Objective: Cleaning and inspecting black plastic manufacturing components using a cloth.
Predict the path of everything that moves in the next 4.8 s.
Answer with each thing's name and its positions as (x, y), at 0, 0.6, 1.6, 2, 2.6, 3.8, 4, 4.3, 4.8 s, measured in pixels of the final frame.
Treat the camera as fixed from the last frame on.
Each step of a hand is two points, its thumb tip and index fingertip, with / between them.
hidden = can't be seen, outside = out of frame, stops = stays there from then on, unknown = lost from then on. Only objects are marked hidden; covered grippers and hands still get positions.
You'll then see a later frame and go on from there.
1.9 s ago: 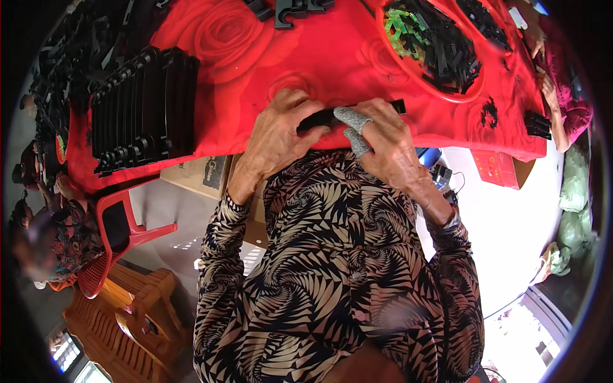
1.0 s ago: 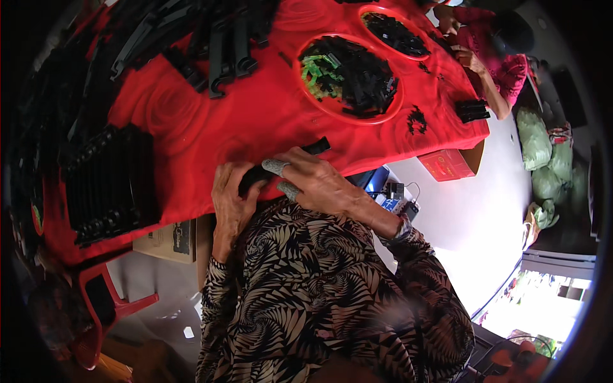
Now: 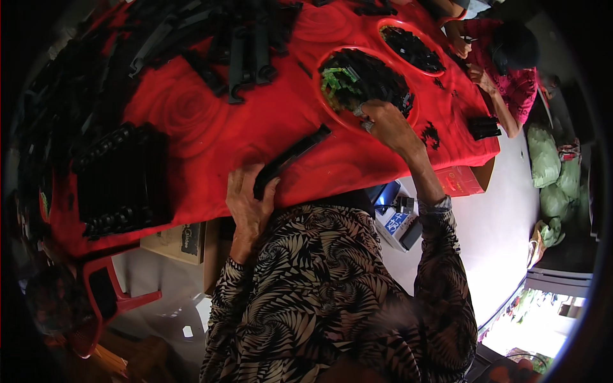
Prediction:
long black plastic handle: (291, 156) (291, 155) (286, 158) (286, 158) (286, 158) (286, 158) (286, 158) (290, 160) (289, 189)
small black plastic strip: hidden hidden (349, 157) (316, 198) (314, 180) (323, 193) (335, 176) (334, 169) (288, 200)
left hand: (275, 178)/(262, 167) (274, 178)/(262, 166) (278, 189)/(272, 173) (302, 188)/(309, 196) (305, 185)/(307, 188) (316, 194)/(315, 188) (295, 188)/(288, 176) (273, 185)/(262, 170) (276, 223)/(262, 212)
right hand: (368, 121)/(361, 112) (370, 122)/(360, 116) (352, 167)/(355, 157) (332, 205)/(333, 197) (330, 186)/(329, 160) (328, 198)/(328, 169) (349, 184)/(348, 157) (346, 173)/(347, 156) (306, 190)/(295, 182)

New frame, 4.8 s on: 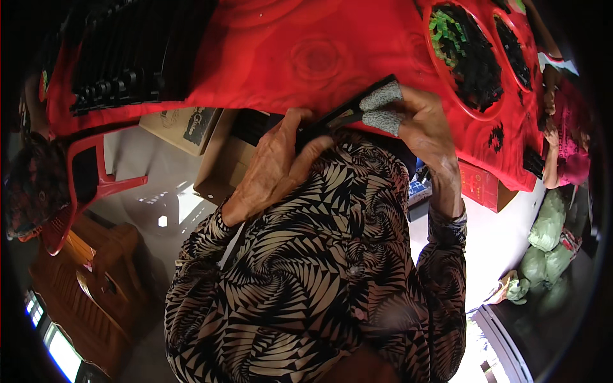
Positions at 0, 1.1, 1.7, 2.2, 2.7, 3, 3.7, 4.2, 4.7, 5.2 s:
long black plastic handle: (347, 108) (349, 111) (349, 110) (348, 109) (348, 110) (350, 110) (351, 111) (353, 109) (358, 111) (359, 111)
small black plastic strip: (349, 120) (336, 130) (334, 132) (334, 130) (333, 132) (333, 133) (334, 133) stops
left hand: (322, 141)/(308, 121) (321, 142)/(329, 125) (322, 140)/(328, 125) (319, 140)/(327, 125) (321, 139)/(330, 124) (322, 141)/(330, 125) (321, 140)/(330, 126) (322, 137)/(332, 126) stops
right hand: (375, 119)/(367, 104) (372, 126)/(356, 119) (369, 130)/(354, 118) (367, 134)/(359, 119) (369, 132)/(357, 119) (368, 139)/(357, 124) (366, 137)/(358, 121) (364, 132)/(354, 119) (372, 136)/(358, 118) (376, 137)/(379, 135)

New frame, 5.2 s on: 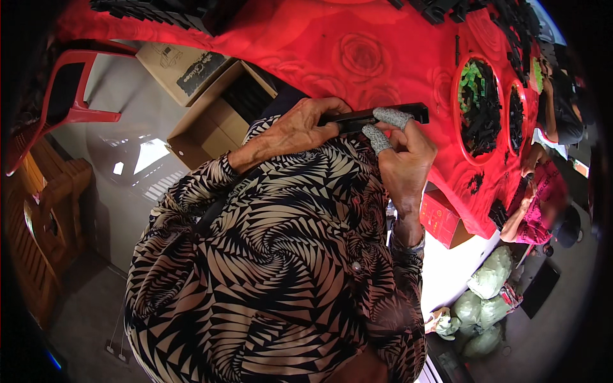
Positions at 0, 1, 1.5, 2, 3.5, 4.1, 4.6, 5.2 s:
left hand: (337, 131)/(350, 122) (345, 127)/(345, 115) (335, 123)/(338, 117) (335, 135)/(343, 119) (338, 137)/(351, 125) (340, 136)/(351, 126) (341, 138)/(350, 121) (334, 124)/(332, 116)
right hand: (387, 145)/(391, 143) (368, 143)/(372, 107) (354, 137)/(371, 107) (377, 132)/(384, 109) (382, 149)/(380, 115) (374, 137)/(379, 109) (368, 136)/(372, 105) (361, 137)/(373, 105)

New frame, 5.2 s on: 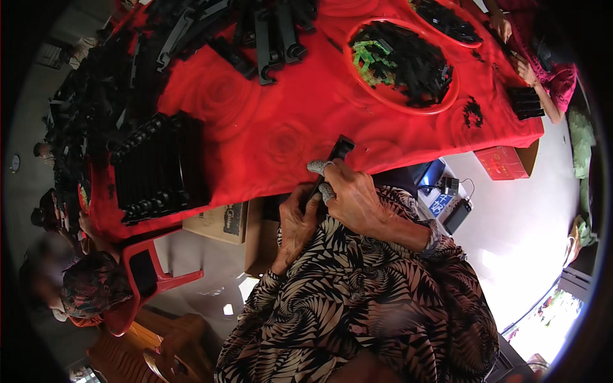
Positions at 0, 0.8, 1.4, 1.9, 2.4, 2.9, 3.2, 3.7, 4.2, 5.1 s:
left hand: (318, 195)/(316, 190) (319, 208)/(322, 189) (320, 206)/(322, 188) (318, 203)/(323, 188) (319, 202)/(324, 189) (321, 201)/(326, 187) (325, 196)/(327, 191) (332, 194)/(327, 193) stops
right hand: (334, 191)/(317, 167) (339, 184)/(323, 164) (360, 186)/(339, 161) (355, 188)/(334, 162) (354, 189)/(332, 164) (351, 190)/(331, 167) stops

